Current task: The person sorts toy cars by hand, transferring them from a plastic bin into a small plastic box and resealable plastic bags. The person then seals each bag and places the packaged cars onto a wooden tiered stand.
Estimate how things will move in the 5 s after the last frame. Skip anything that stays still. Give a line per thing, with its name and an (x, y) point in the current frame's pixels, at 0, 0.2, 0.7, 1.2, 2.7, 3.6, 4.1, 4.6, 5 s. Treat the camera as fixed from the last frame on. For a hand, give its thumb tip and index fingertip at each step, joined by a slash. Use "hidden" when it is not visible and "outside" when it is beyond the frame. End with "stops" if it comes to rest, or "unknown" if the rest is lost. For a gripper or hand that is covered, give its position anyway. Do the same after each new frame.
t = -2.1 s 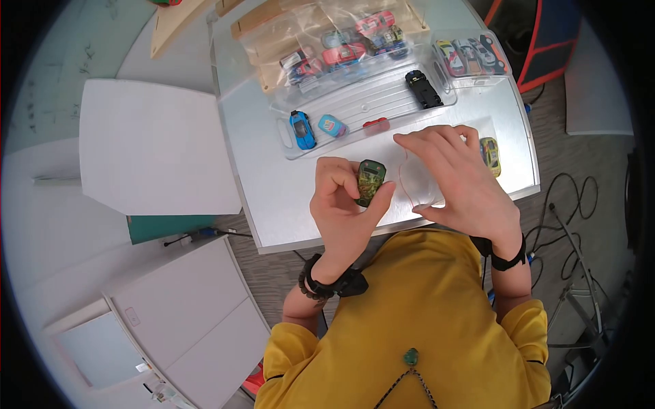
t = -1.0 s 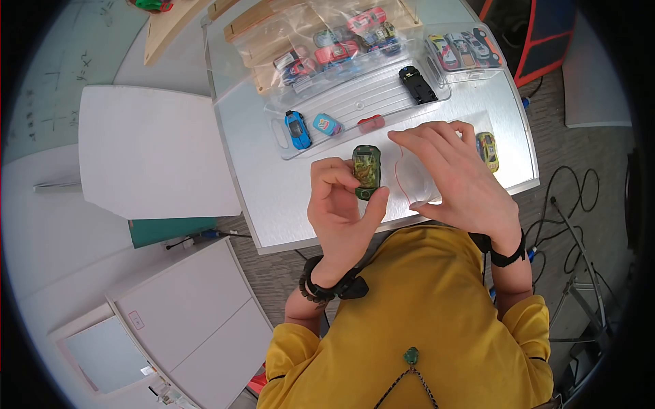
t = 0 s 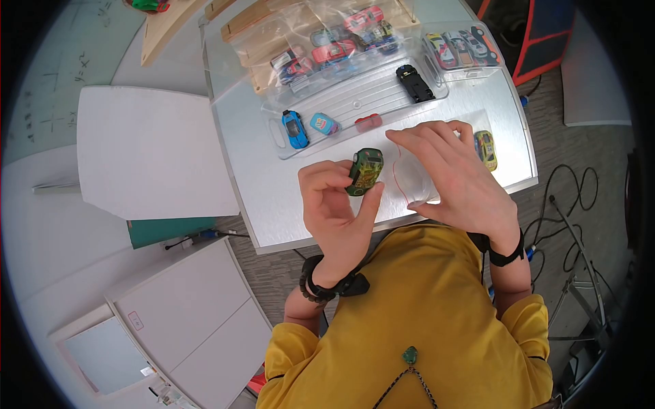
green camouflage toy car: (364, 172) (365, 172) (376, 175) (387, 188) hidden (444, 169) (455, 167) stops
clear zip bag with red seal line: hidden (430, 165) (434, 163) (434, 167) (441, 166) (445, 166) (443, 166) stops
left hand: (385, 189)/(348, 179) (385, 189)/(347, 179) (372, 195)/(348, 166) (380, 192)/(376, 164) (417, 215)/(411, 177) (416, 217)/(416, 210) (424, 222)/(442, 192) (429, 195)/(439, 197) (424, 190)/(433, 201)

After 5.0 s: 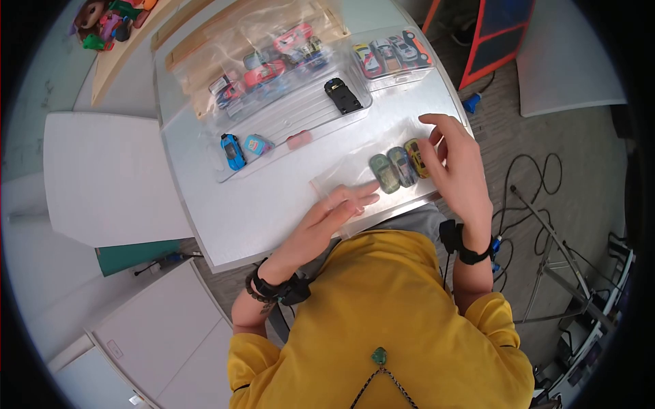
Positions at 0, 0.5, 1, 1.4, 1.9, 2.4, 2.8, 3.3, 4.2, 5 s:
green camouflage toy car: (385, 173) (385, 173) (385, 173) (385, 173) (371, 192) (315, 146) (217, 75) (187, 46) (188, 56) (214, 34)
gray-blue toy car: (402, 167) (402, 167) (402, 167) (402, 167) (390, 183) (333, 148) (242, 101) (208, 72) (207, 71) (234, 48)
yellow toy race car: (418, 158) (418, 158) (418, 158) (418, 158) (405, 175) (302, 223) (274, 115) (243, 92) (238, 86) (264, 62)
clear zip bag with red seal line: (370, 178) (370, 178) (373, 178) (375, 181) (352, 195) (298, 188) (183, 39) (164, 17) (175, 26) (196, 16)
left hand: (354, 200)/(366, 210) (353, 206)/(366, 196) (359, 210)/(367, 195) (360, 207)/(368, 196) (349, 232)/(352, 224) (280, 215)/(268, 212) (155, 74)/(166, 21) (112, 46)/(143, 26) (152, 35)/(166, 15) (151, 38)/(185, 23)
right hand: (425, 140)/(425, 126) (400, 371)/outside (429, 369)/(421, 390) (444, 381)/(444, 363) (377, 186)/(370, 132) (322, 187)/(310, 180) outside/(203, 6) outside/(191, 14) (160, 28)/(153, 12) (204, 3)/outside

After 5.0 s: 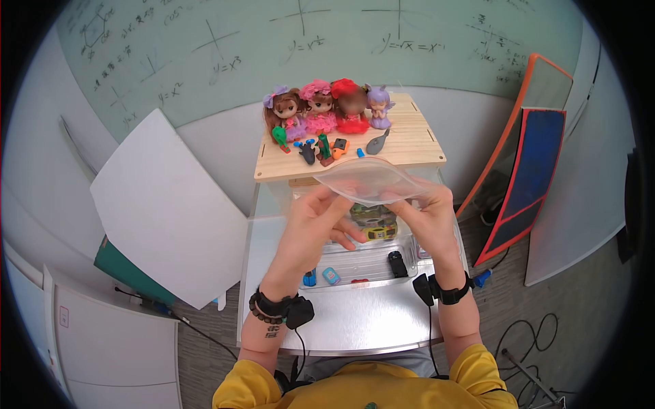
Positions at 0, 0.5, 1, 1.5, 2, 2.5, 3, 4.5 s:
green camouflage toy car: (372, 211) (374, 208) (372, 218) (381, 205) (377, 214) (373, 223) (369, 232) hidden
gray-blue toy car: (375, 222) (374, 209) (373, 194) hidden hidden hidden (367, 209) hidden
yellow toy race car: (378, 233) (375, 202) (370, 167) (380, 175) (371, 177) (362, 179) (353, 180) (364, 204)
clear zip bag with red seal line: (372, 198) (374, 219) (380, 209) (388, 187) (397, 185) (386, 191) (371, 200) (375, 220)
left hand: (349, 193)/(357, 190) (358, 197)/(372, 193) (363, 212)/(364, 207) (362, 201)/(371, 192) (379, 216)/(376, 208) (374, 206)/(352, 168) (365, 213)/(360, 203) (379, 233)/(376, 225)
right hand: (382, 197)/(380, 190) (390, 204)/(390, 171) (397, 211)/(387, 198) (414, 190)/(402, 200) (430, 176)/(415, 196) (415, 190)/(406, 205) (396, 201)/(406, 187) (385, 238)/(387, 224)

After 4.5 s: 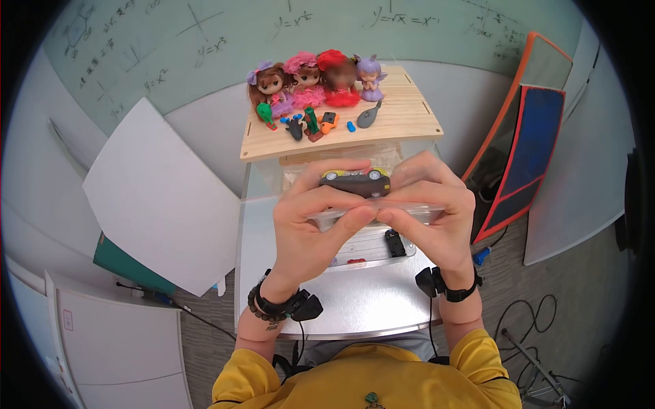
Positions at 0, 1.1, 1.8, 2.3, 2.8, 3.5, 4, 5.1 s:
yellow toy race car: (356, 181) (360, 186) (377, 179) (388, 174) (367, 188) (359, 190) (344, 193) (324, 187)
clear zip bag with red seal line: (368, 198) (370, 198) (380, 195) (383, 195) (377, 206) (368, 205) (359, 204) (352, 199)
left hand: (373, 212)/(370, 203) (373, 216)/(373, 204) (358, 219)/(353, 202) (345, 213)/(345, 196) (367, 228)/(367, 208) (369, 229)/(371, 212) (355, 226)/(352, 212) (340, 221)/(333, 207)
right hand: (380, 218)/(381, 202) (386, 218)/(389, 203) (396, 216)/(402, 201) (404, 213)/(413, 198) (395, 223)/(402, 211) (382, 229)/(383, 213) (388, 226)/(396, 210) (405, 217)/(416, 200)

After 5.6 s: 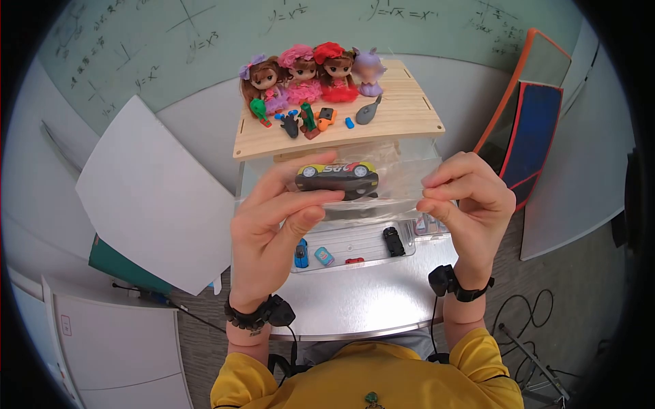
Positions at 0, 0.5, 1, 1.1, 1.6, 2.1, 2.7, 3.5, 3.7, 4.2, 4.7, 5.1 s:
green camouflage toy car: (346, 212) (346, 216) (346, 219) (346, 219) (346, 228) (346, 235) (374, 227) (369, 235) (368, 238) (360, 230) (344, 208) (336, 196)
yellow toy race car: (337, 176) (339, 175) (338, 176) (338, 177) hidden hidden hidden hidden hidden hidden hidden (337, 215)
clear zip bag with red seal line: (358, 192) (358, 193) (359, 193) (359, 194) (373, 223) (375, 223) (371, 205) (378, 217) (375, 217) (367, 214) (342, 181) (350, 186)
left hand: (330, 212)/(336, 196) (320, 205)/(338, 188) (318, 206)/(330, 189) (317, 210)/(324, 189) (323, 250)/(315, 218) (310, 216)/(317, 201) (364, 226)/(352, 192) (382, 226)/(384, 211) (381, 230)/(383, 211) (371, 218)/(370, 205) (314, 179)/(319, 165) (334, 176)/(336, 169)
right hand: (415, 206)/(427, 194) (415, 203)/(429, 193) (415, 207)/(430, 195) (416, 207)/(431, 197) (424, 237)/(445, 220) (409, 238)/(424, 199) (388, 211)/(385, 198) (393, 213)/(393, 198) (393, 213)/(393, 201) (392, 208)/(392, 195) (432, 166)/(433, 148) (433, 171)/(434, 149)

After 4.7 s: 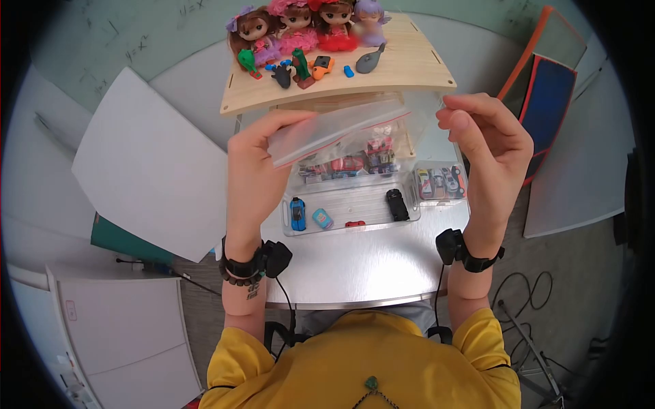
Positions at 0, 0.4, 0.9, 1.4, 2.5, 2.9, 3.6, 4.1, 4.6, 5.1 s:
green camouflage toy car: (344, 165) (335, 153) (319, 152) (309, 153) stops
gray-blue toy car: hidden (336, 164) (322, 165) (313, 167) stops
yellow toy race car: hidden (337, 174) (324, 177) (315, 179) stops
clear zip bag with red seal line: (340, 135) (351, 143) (341, 141) (333, 143) (325, 149) stops
empty clear zip bag: hidden hidden hidden hidden (253, 177) (253, 177) (253, 177) (250, 176) (251, 183) (227, 238)
left hand: (307, 132)/(313, 116) (332, 131)/(335, 124) (311, 124)/(313, 121) (301, 155)/(296, 126) (237, 189)/(234, 170) (248, 175)/(249, 147) (239, 178)/(241, 158) (242, 177)/(244, 160) (242, 181)/(240, 171) (209, 235)/(205, 234)
right hand: (445, 118)/(446, 98) (446, 124)/(447, 99) (458, 130)/(454, 106) unknown

